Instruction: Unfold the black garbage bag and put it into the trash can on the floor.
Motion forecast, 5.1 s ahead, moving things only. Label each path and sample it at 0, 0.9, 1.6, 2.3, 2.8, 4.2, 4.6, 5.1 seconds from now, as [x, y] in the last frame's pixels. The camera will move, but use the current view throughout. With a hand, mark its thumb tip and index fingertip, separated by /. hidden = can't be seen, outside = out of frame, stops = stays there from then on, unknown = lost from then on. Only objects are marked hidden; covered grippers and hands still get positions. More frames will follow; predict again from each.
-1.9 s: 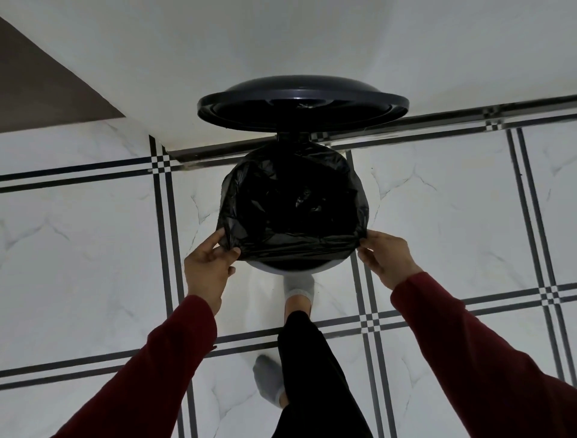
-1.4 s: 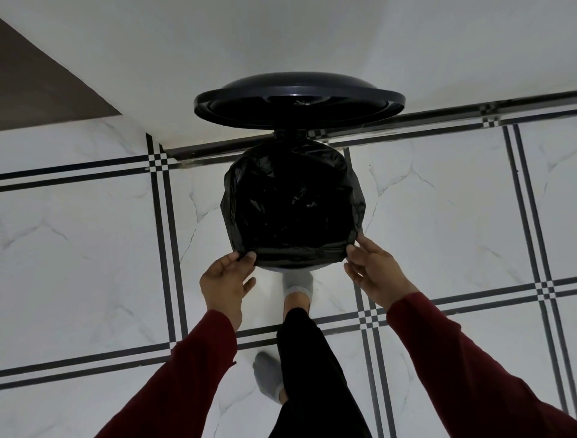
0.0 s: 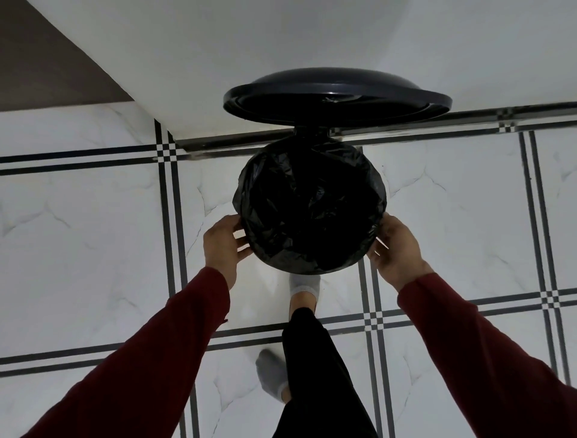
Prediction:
left hand: [238, 221]/[249, 216] [237, 213]/[243, 214] [234, 214]/[239, 212] [230, 211]/[229, 208] [261, 149]/[266, 142] [245, 165]/[252, 180] [235, 191]/[242, 186] [239, 213]/[244, 213]
right hand: [375, 217]/[371, 216] [293, 222]/[291, 220] [292, 224]/[295, 225] [298, 214]/[295, 213] [352, 142]/[350, 148] [354, 143]/[349, 161] [375, 153]/[368, 160] [380, 204]/[376, 209]

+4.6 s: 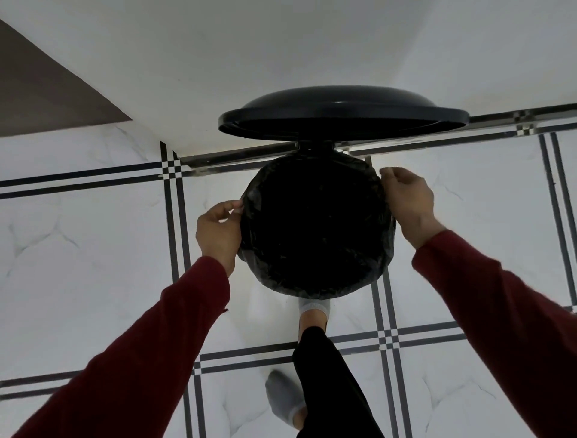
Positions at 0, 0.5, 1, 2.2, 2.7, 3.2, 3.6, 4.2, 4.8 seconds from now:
left hand: [239, 211]/[245, 206] [243, 234]/[248, 234] [249, 248]/[256, 242] [267, 283]/[258, 247] [246, 249]/[261, 251] [250, 254]/[260, 254] [254, 272]/[257, 249] [254, 249]/[260, 248] [243, 254]/[254, 245]
right hand: [385, 168]/[377, 174] [392, 221]/[388, 226] [389, 227]/[379, 232] [387, 271]/[374, 250] [388, 253]/[375, 252] [380, 249]/[373, 250] [387, 253]/[380, 250] [388, 234]/[387, 235] [393, 237]/[387, 233]

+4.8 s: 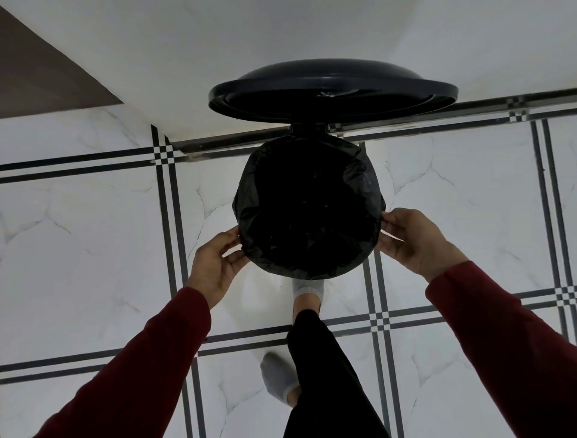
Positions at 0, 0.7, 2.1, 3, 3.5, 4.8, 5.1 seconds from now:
left hand: [238, 238]/[248, 229] [244, 246]/[247, 229] [238, 234]/[248, 229] [233, 219]/[239, 221] [233, 193]/[244, 197] [235, 200]/[240, 193] [238, 201]/[226, 196]
right hand: [384, 220]/[379, 217] [375, 220]/[366, 221] [385, 215]/[370, 225] [384, 217]/[364, 223] [377, 213]/[370, 217] [298, 219]/[304, 218] [297, 222]/[301, 223]

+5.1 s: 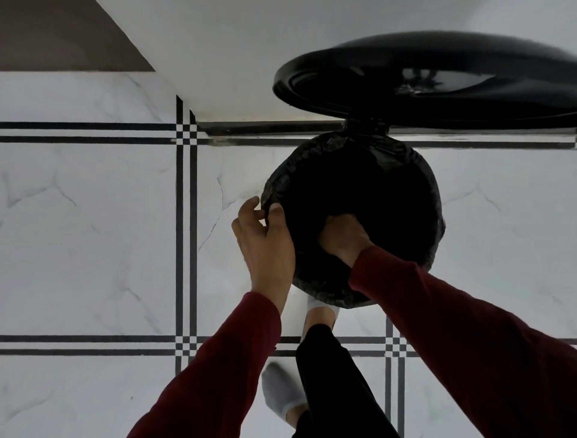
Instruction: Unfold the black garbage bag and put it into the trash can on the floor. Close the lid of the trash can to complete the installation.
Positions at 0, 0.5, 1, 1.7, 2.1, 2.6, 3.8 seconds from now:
black garbage bag: [353, 218] [353, 216] [351, 217] [353, 219] [355, 220] [353, 219] [394, 303]
round dark trash can lid: [431, 80] [431, 80] [431, 80] [431, 80] [431, 80] [431, 80] [384, 168]
left hand: [273, 203]/[258, 194] [270, 208]/[277, 200] [261, 225]/[255, 217] [271, 248]/[278, 229] [267, 228]/[280, 233] [260, 227]/[280, 235] [415, 273]/[393, 185]
right hand: [328, 231]/[331, 231] [336, 242]/[333, 231] [386, 237]/[376, 222] [445, 242]/[427, 245] [438, 248]/[423, 258] [432, 248]/[419, 251] [452, 269]/[455, 167]

